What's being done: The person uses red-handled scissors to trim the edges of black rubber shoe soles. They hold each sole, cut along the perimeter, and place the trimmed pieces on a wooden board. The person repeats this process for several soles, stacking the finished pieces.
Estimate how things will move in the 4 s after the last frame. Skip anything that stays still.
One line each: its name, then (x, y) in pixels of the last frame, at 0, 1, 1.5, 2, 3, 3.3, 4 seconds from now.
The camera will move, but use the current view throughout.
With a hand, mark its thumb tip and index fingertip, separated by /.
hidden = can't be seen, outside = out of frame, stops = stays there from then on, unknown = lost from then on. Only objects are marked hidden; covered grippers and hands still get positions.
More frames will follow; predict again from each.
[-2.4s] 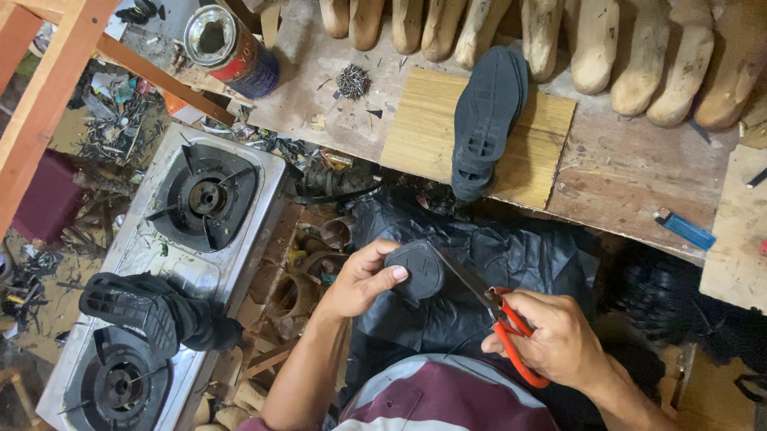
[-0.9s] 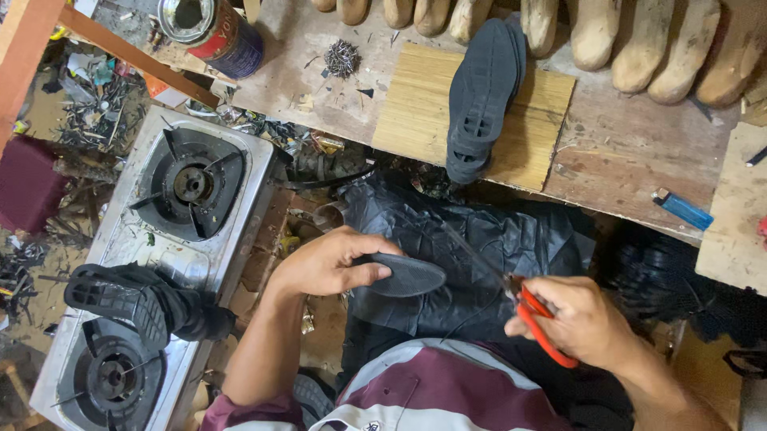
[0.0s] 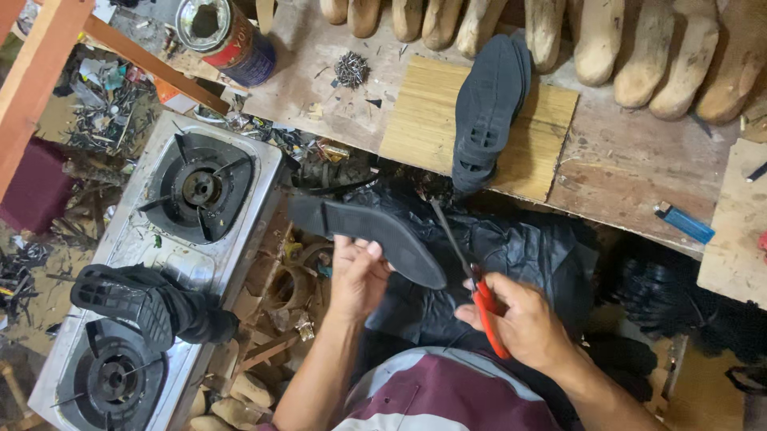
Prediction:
red-handled scissors: (478, 291) (477, 319) (477, 315) (478, 315) (488, 322) stops
single black rubber sole: (369, 235) (356, 234) (363, 243) (369, 247) (381, 260) (388, 266) (401, 272)
left hand: (376, 246)/(363, 210) (364, 247)/(347, 214) (370, 255)/(358, 226) (378, 264)/(368, 233) (387, 278)/(386, 253) (392, 283)/(394, 262) (406, 290)/(410, 271)
right hand: (460, 315)/(472, 290) (461, 347)/(480, 308) (461, 346)/(478, 305) (461, 344)/(481, 309) (474, 353)/(489, 318) (475, 354)/(485, 307) (467, 347)/(480, 319)

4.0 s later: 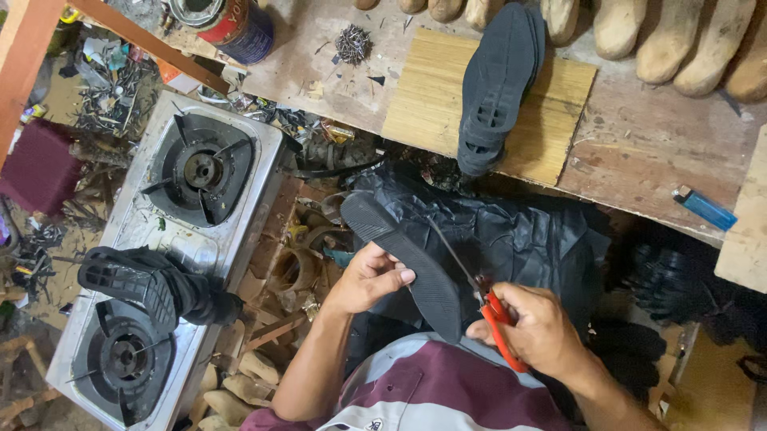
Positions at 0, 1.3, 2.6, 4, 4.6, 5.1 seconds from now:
red-handled scissors: (488, 306) (483, 294) (506, 300) (512, 274) (556, 278) (561, 258)
single black rubber sole: (404, 257) (418, 260) (410, 261) (407, 280) (477, 59) (498, 68)
left hand: (409, 275)/(413, 257) (408, 264)/(418, 230) (398, 275)/(407, 228) (402, 229)/(439, 255) (464, 133)/(403, 88) (497, 123)/(466, 105)
right hand: (469, 334)/(483, 306) (465, 331)/(483, 279) (494, 334)/(518, 298) (501, 302)/(532, 267) (535, 287)/(549, 282) (543, 267)/(571, 273)

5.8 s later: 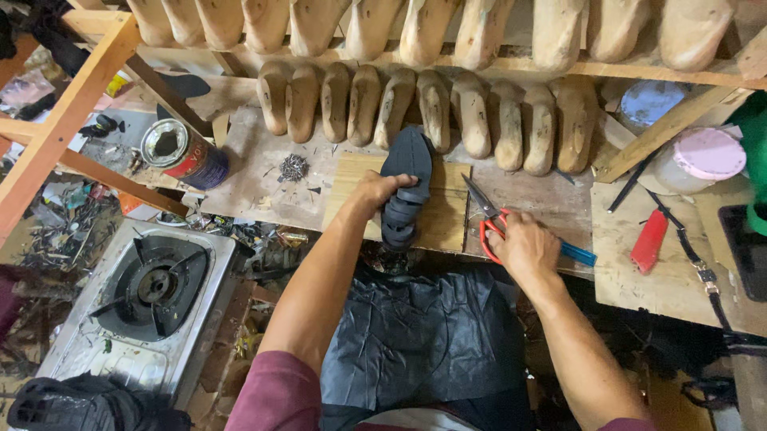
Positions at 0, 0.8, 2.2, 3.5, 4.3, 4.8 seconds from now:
stack of black rubber soles: (404, 186) (395, 184) (597, 356) outside outside outside
left hand: (423, 173)/(407, 189) (403, 200)/(380, 166) (554, 326)/(561, 306) outside outside outside
right hand: (483, 228)/(509, 209) (440, 322)/(444, 309) (557, 393)/(556, 351) outside outside outside

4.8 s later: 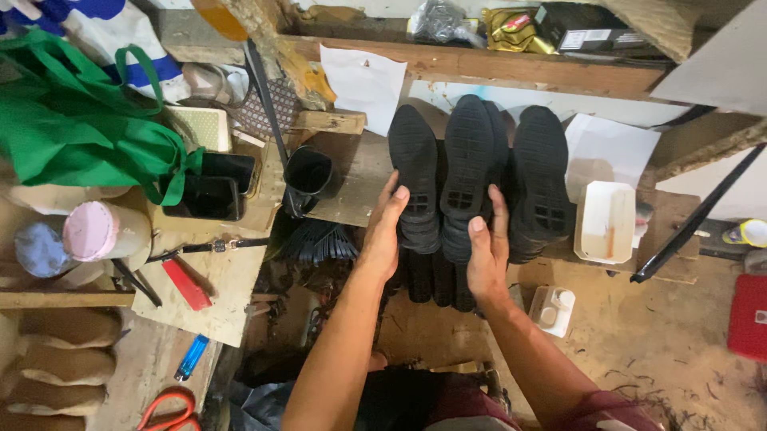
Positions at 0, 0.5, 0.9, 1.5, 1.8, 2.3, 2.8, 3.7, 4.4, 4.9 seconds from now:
stack of black rubber soles: (415, 177) (407, 179) (382, 180) (385, 184) (385, 184) (385, 184) (385, 184) hidden hidden hidden
stack of black rubber soles: (472, 177) (456, 176) (431, 175) (431, 180) (431, 180) (431, 180) (431, 180) hidden hidden hidden
stack of black rubber soles: (539, 182) (539, 182) (539, 182) (539, 182) (529, 182) (483, 177) (465, 191) hidden hidden hidden
left hand: (400, 191)/(400, 173) (390, 194)/(398, 173) (355, 193)/(364, 170) (327, 299)/(337, 274) (320, 308)/(329, 298) (357, 322)/(355, 308) (302, 419)/(297, 397) outside outside outside
right hand: (480, 220)/(494, 188) (465, 220)/(473, 187) (421, 233)/(442, 196) (551, 226)/(558, 191) (546, 223)/(550, 182) (509, 202)/(523, 168) (324, 421)/(306, 399) (298, 318)/(301, 311) (322, 344)/(309, 320) (322, 351)/(304, 333)

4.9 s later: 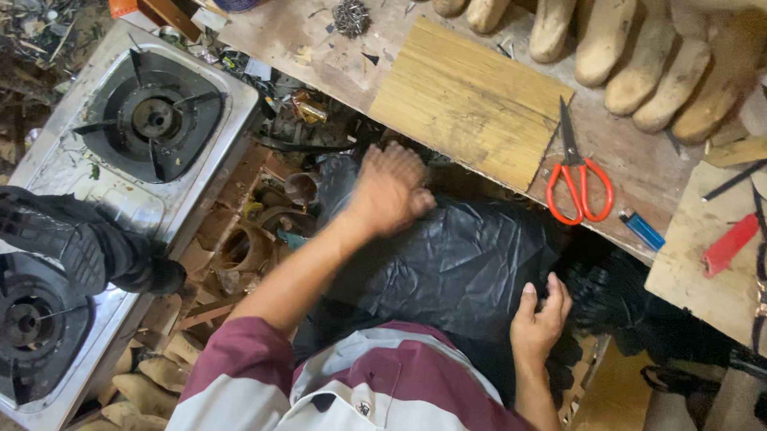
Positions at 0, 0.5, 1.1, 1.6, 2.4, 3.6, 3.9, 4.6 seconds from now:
tied bundle of black soles: (84, 245) (84, 245) (84, 245) (84, 245) (99, 235) (404, 219) (404, 221) (397, 243)
left hand: (427, 198)/(418, 165) (365, 193)/(349, 160) (329, 344)/(333, 342) (249, 290)/(242, 282) (99, 231)/(54, 247) (384, 264)/(359, 215) (381, 265)/(355, 216) (363, 273)/(346, 235)
right hand: (527, 285)/(550, 272) (506, 252)/(524, 228) (535, 222)/(556, 195) (520, 229)/(546, 204) (570, 214)/(580, 207) (407, 247)/(414, 235) (415, 251)/(420, 245) (416, 298)/(435, 252)

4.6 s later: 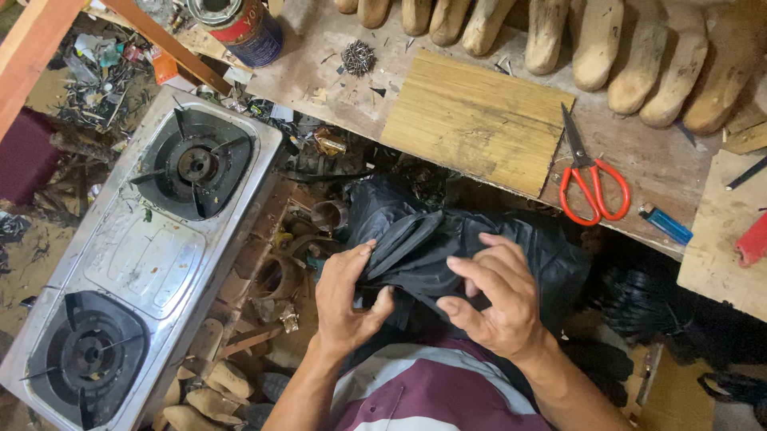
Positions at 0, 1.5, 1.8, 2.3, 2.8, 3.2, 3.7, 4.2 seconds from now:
tied bundle of black soles: (413, 254) (418, 241) (404, 232) (411, 248) (415, 255) (420, 254) (415, 262) (360, 225)
left hand: (386, 287)/(367, 251) (384, 279)/(359, 238) (374, 272)/(348, 230) (380, 281)/(356, 239) (382, 283)/(359, 242) (385, 288)/(364, 247) (384, 289)/(381, 264) (343, 234)/(362, 219)
right hand: (437, 305)/(451, 260) (492, 273)/(477, 231) (483, 281)/(472, 239) (444, 296)/(444, 251) (438, 298)/(453, 273) (442, 291)/(457, 262) (453, 303)/(461, 252) (523, 245)/(533, 233)

